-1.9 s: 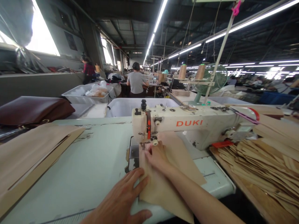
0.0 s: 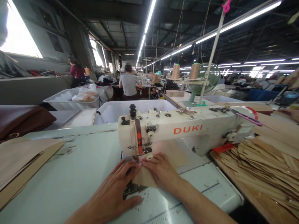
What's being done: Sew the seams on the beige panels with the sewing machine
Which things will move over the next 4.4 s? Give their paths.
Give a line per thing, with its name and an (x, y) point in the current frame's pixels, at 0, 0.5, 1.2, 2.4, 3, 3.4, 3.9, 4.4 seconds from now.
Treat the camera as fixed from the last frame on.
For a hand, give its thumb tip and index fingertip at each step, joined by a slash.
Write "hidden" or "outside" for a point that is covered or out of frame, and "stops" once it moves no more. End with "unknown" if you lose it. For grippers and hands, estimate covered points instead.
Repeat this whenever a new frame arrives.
beige panel: (161, 162) (162, 161) (155, 198) (170, 179) (171, 182) (168, 186) (154, 198) outside
left hand: (139, 199)/(142, 166) (140, 196)/(142, 164) (129, 185)/(132, 170) (135, 196)/(137, 166) (135, 195)/(140, 166) (132, 196)/(138, 169) unknown
right hand: (149, 169)/(139, 163) (150, 169)/(142, 161) (154, 167)/(156, 168) (145, 173)/(140, 160) (146, 172)/(141, 159) (145, 172)/(141, 159) (168, 161)/(168, 151) outside

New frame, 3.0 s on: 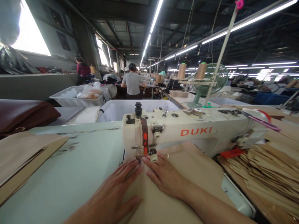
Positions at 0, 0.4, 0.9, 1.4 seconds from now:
beige panel: (175, 187) (172, 191) (157, 203) outside
right hand: (149, 174)/(144, 160) (149, 174)/(144, 160) (173, 164)/(173, 154) outside

